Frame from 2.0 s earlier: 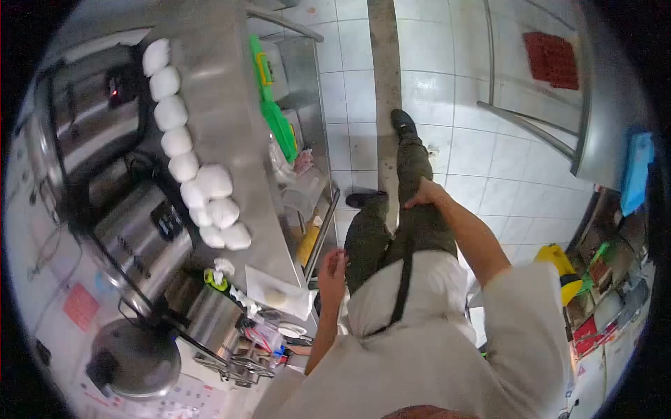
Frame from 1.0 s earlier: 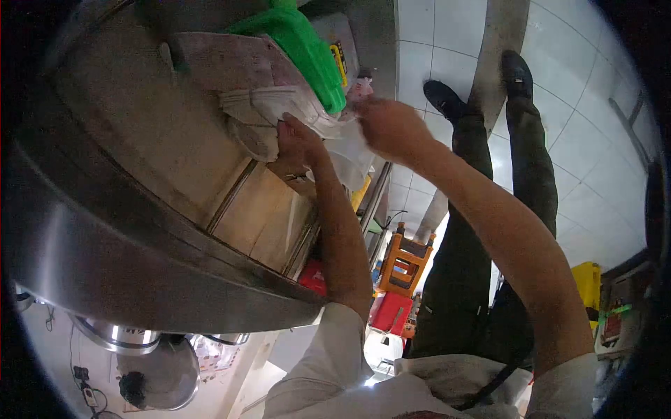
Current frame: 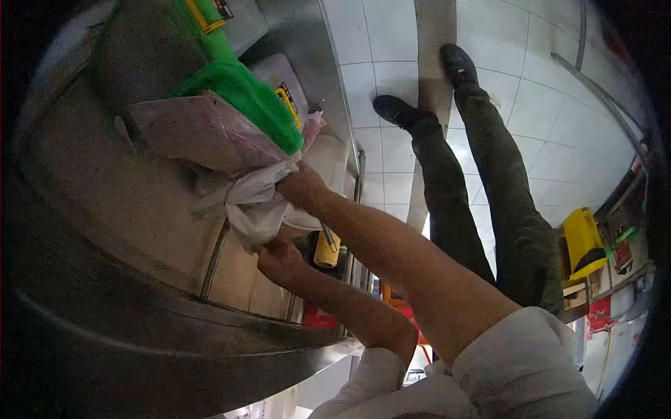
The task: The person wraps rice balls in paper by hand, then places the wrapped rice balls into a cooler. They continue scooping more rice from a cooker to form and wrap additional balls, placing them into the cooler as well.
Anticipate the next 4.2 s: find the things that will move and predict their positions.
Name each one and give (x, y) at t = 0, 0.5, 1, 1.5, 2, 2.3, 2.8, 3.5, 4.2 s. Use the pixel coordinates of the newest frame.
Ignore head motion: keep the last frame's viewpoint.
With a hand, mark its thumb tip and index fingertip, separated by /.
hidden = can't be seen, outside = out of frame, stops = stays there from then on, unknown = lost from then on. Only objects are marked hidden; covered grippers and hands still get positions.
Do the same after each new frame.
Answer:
stack of white wrapping papers: (257, 204) (248, 189) (236, 196) (204, 236) (475, 387) hidden outside outside outside
clear plastic sleeve: (257, 204) (248, 189) (236, 196) (314, 272) (475, 387) hidden outside outside outside
left hand: (253, 244)/(254, 234) (286, 200)/(285, 188) (279, 220)/(284, 204) (288, 212)/(295, 196) (428, 344)/(443, 311) outside outside outside (393, 402)/(390, 393)
right hand: (285, 195)/(276, 185) (275, 214)/(279, 204) (256, 226)/(264, 223) (226, 259)/(224, 251) outside unknown

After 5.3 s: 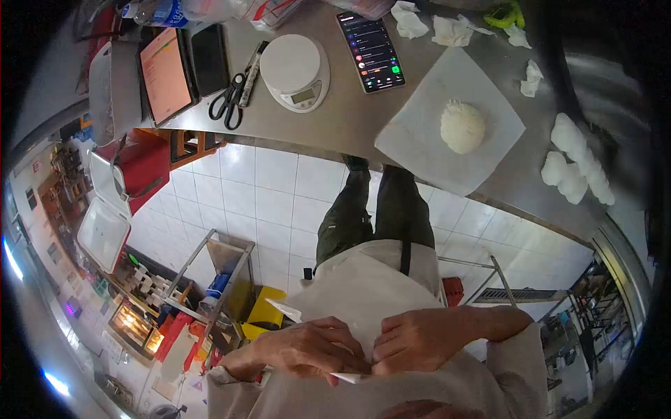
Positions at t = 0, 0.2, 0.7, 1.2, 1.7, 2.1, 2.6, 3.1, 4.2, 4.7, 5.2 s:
stack of white wrapping papers: (341, 314) (346, 293) (329, 328) (301, 357) (272, 353) (262, 337) (257, 321) (240, 317) (227, 334) (225, 321) (226, 316)
clear plastic sleeve: (341, 314) (346, 293) (329, 328) (301, 357) (272, 353) (262, 337) (257, 321) (240, 317) (224, 333) (227, 321) (232, 318)
left hand: (336, 387)/(353, 375) (352, 377)/(367, 362) (309, 388)/(299, 372) (271, 395)/(274, 385) (304, 376)/(305, 373) (299, 345)/(291, 340) (279, 314)/(273, 309) (229, 307)/(225, 303) (191, 302)/(188, 299) (196, 326)/(198, 320) (202, 330)/(203, 323)
right hand: (391, 375)/(378, 373) (392, 368)/(385, 364) (422, 357)/(410, 334) (358, 376)/(355, 371) (313, 387)/(316, 384) (293, 361)/(297, 352) (285, 338)/(283, 341) (272, 332)/(273, 327) (262, 360)/(259, 353) (235, 306)/(231, 291) (234, 285)/(235, 269)

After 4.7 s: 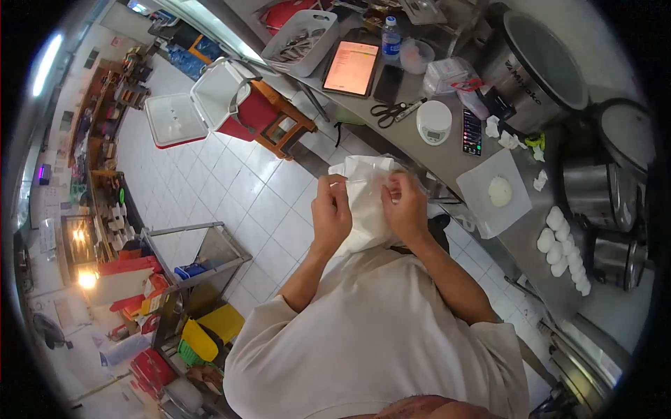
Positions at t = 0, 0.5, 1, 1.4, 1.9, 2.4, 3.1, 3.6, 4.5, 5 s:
stack of white wrapping papers: (364, 199) (363, 198) (367, 193) (411, 188) (485, 236) (535, 280) (578, 286) (565, 304) (556, 305) (558, 297)
clear plastic sleeve: (367, 199) (369, 201) (367, 194) (420, 191) (497, 241) (548, 288) (586, 297) (577, 303) (568, 311) (570, 298)
left hand: (341, 184)/(343, 183) (349, 187)/(352, 185) (322, 151)/(322, 140) (363, 160)/(371, 160) (463, 179)/(466, 191) (553, 228)/(545, 239) (568, 320)/(567, 310) (572, 281)/(571, 279) (577, 258)/(572, 260) (572, 256)/(561, 263)
right hand: (382, 191)/(389, 179) (390, 180)/(400, 170) (407, 189)/(401, 181) (463, 186)/(467, 182) (529, 253)/(527, 250) (553, 318)/(548, 315) (583, 317)/(582, 314) (574, 329)/(579, 323) (574, 337)/(576, 332) (575, 332)/(570, 330)

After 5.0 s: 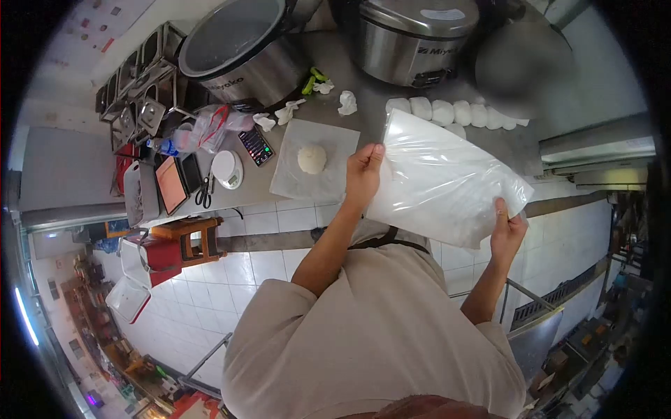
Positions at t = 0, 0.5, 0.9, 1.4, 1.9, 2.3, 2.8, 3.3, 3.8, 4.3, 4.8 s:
stack of white wrapping papers: (442, 183) (549, 208) (445, 190) (405, 190) (466, 176) (405, 131) (341, 135) (323, 134) (335, 138) stops
clear plastic sleeve: (438, 178) (386, 138) (407, 173) (370, 178) (422, 172) (358, 123) hidden hidden hidden hidden hidden
translucent square paper sheet: (313, 160) (313, 160) (313, 160) (313, 160) (311, 162) (297, 179) (280, 198) (263, 203) (244, 212) (206, 211) (185, 197)
rice ball: (311, 158) (311, 158) (311, 158) (311, 158) (310, 161) (298, 178) (284, 194) (272, 198) (259, 211) (222, 216) (194, 223)
teal rice scoop: hidden hidden hidden hidden hidden hidden hidden hidden hidden (170, 75) (237, 72)
left hand: (380, 146)/(379, 164) (320, 130)/(331, 139) (407, 188)/(417, 187) (357, 204)/(365, 189) (306, 194)/(309, 199) (278, 205)/(283, 199) (260, 220)/(268, 209) (280, 209)/(269, 199) (252, 217)/(246, 205) (216, 222)/(216, 209) (187, 224)/(190, 217)
right hand: (500, 198)/(496, 199) (573, 229)/(570, 225) (456, 200)/(452, 209) (413, 197)/(418, 188) (462, 180)/(468, 174) (399, 122)/(402, 111) (332, 167)/(320, 155) (276, 158)/(273, 139) (277, 164)/(282, 159) (212, 110)/(215, 113) (240, 66)/(246, 62)

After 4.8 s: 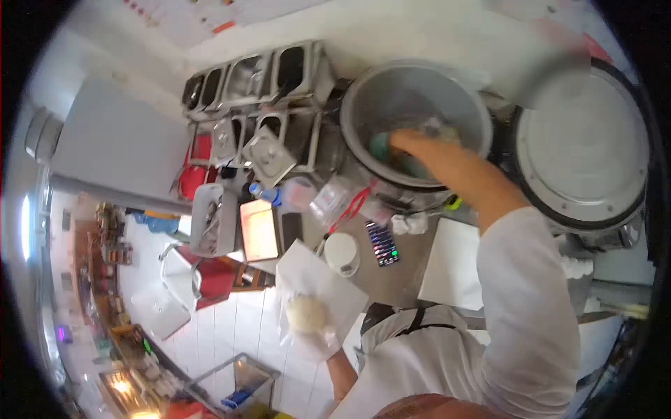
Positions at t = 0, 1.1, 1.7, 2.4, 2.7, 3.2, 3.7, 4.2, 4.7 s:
translucent square paper sheet: (317, 302) (399, 277) (379, 251) (345, 280) (430, 281) (501, 188) (496, 179) stops
rice ball: (306, 314) (415, 272) (473, 292) (459, 271) (463, 265) stops
teal rice scoop: (384, 147) (417, 283) (466, 302) (461, 266) (478, 263) (494, 306) (418, 140) (424, 150) (424, 150)
left hand: (302, 318)/(299, 302) (391, 296)/(416, 290) (364, 275)/(368, 264) (343, 295)/(338, 278) (429, 291)/(436, 269) (496, 196)/(494, 187) (436, 299)/(447, 281) (435, 292)/(436, 289) (448, 297)/(451, 292)
right hand: (397, 149)/(402, 145) (424, 297)/(416, 299) (474, 315)/(463, 313) (466, 288)/(477, 274) (486, 291)/(497, 279) (496, 325)/(502, 316) (457, 174)/(456, 158) (484, 296)/(487, 285) (489, 316)/(492, 309)

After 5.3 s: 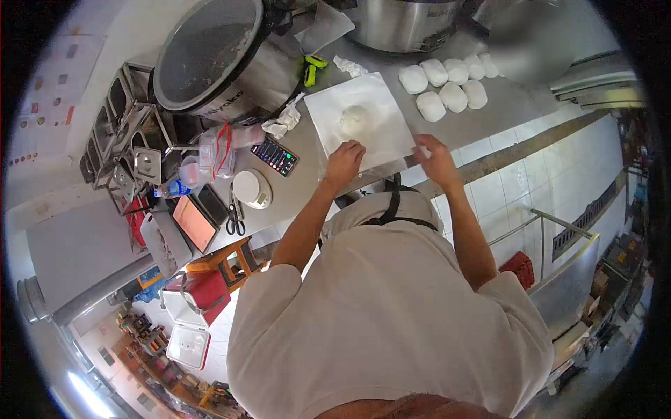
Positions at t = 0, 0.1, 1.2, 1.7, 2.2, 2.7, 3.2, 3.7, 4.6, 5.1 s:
rice ball: (355, 120) (355, 120) (355, 120) (354, 108) (352, 119) (352, 118) (350, 122) (356, 119) (365, 152) (409, 123)
white wrapping paper sheet: (360, 124) (360, 124) (356, 123) (355, 111) (353, 118) (352, 118) (351, 122) (357, 119) (367, 151) (409, 123)
left hand: (364, 154)/(362, 151) (359, 152)/(357, 148) (338, 125)/(327, 127) (342, 106)/(341, 97) (349, 143)/(351, 124) (335, 133)/(334, 128) (339, 139)/(338, 134) (341, 133)/(339, 125) (348, 159)/(342, 148) (399, 123)/(393, 119)
right hand: (415, 149)/(415, 137) (397, 144)/(395, 132) (362, 152)/(354, 128) (365, 154)/(356, 131) (370, 139)/(358, 116) (372, 125)/(371, 114) (372, 129)/(367, 117) (375, 118)/(373, 115) (365, 124)/(367, 129) (403, 119)/(408, 112)

